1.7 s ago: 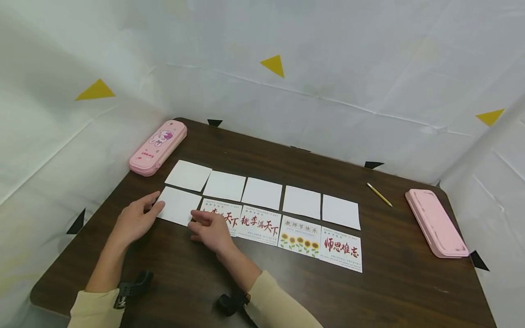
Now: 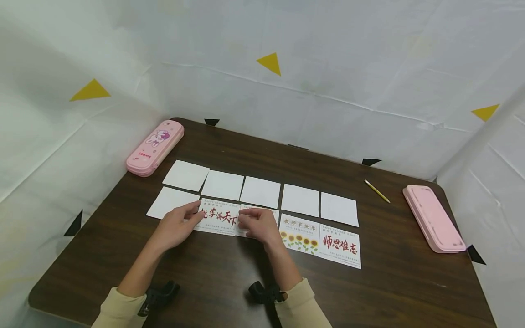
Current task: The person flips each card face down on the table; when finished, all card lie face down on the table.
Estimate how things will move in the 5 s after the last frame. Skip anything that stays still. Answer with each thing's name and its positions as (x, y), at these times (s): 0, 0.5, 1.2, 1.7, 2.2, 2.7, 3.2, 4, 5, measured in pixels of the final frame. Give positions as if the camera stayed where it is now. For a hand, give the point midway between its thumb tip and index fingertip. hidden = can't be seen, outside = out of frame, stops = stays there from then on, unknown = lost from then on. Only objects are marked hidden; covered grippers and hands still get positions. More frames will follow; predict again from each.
white card with red calligraphy: (218, 217) (218, 216) (216, 216) (214, 213) (216, 206) (215, 211) stops
left hand: (207, 204) (207, 204) (203, 204) (197, 202) (197, 202) (200, 205) (203, 207) (207, 206) (242, 215)
right hand: (242, 212) (241, 213) (241, 212) (240, 212) (239, 205) (238, 211) (238, 213) (240, 212) (282, 216)

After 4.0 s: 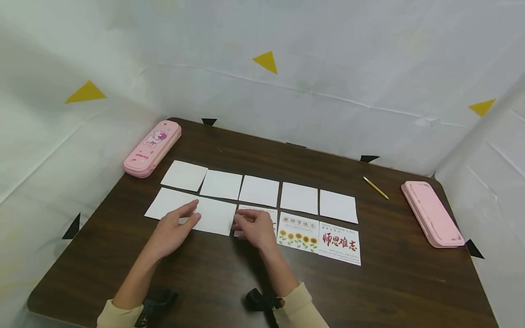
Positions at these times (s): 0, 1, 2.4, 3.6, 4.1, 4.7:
white card with red calligraphy: (256, 223) (256, 222) (257, 222) (258, 211) (256, 216) (255, 222)
left hand: (205, 206) (241, 214) (240, 212) (240, 206) (240, 213) (241, 217)
right hand: (239, 212) (281, 215) (280, 215) (278, 212) (275, 223) (275, 226)

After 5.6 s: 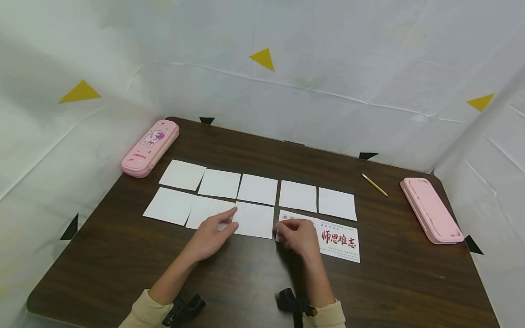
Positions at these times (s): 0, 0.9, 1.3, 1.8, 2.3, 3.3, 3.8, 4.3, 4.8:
left hand: (241, 214) (282, 216) (282, 215) (283, 217) (279, 214) (279, 215) (279, 219) unknown
right hand: (280, 222) (321, 224) (321, 224) (322, 223) (321, 224) (320, 224) (319, 226) (320, 224) (328, 223)

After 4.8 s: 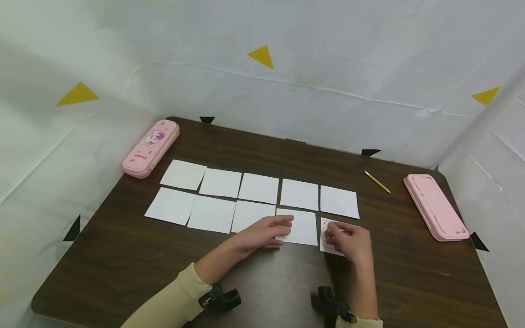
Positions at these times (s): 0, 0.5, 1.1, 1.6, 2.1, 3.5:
left hand: (293, 221) (325, 224) (328, 222) (329, 222) (324, 217) (324, 224)
right hand: (329, 221) (361, 228) (363, 231) stops

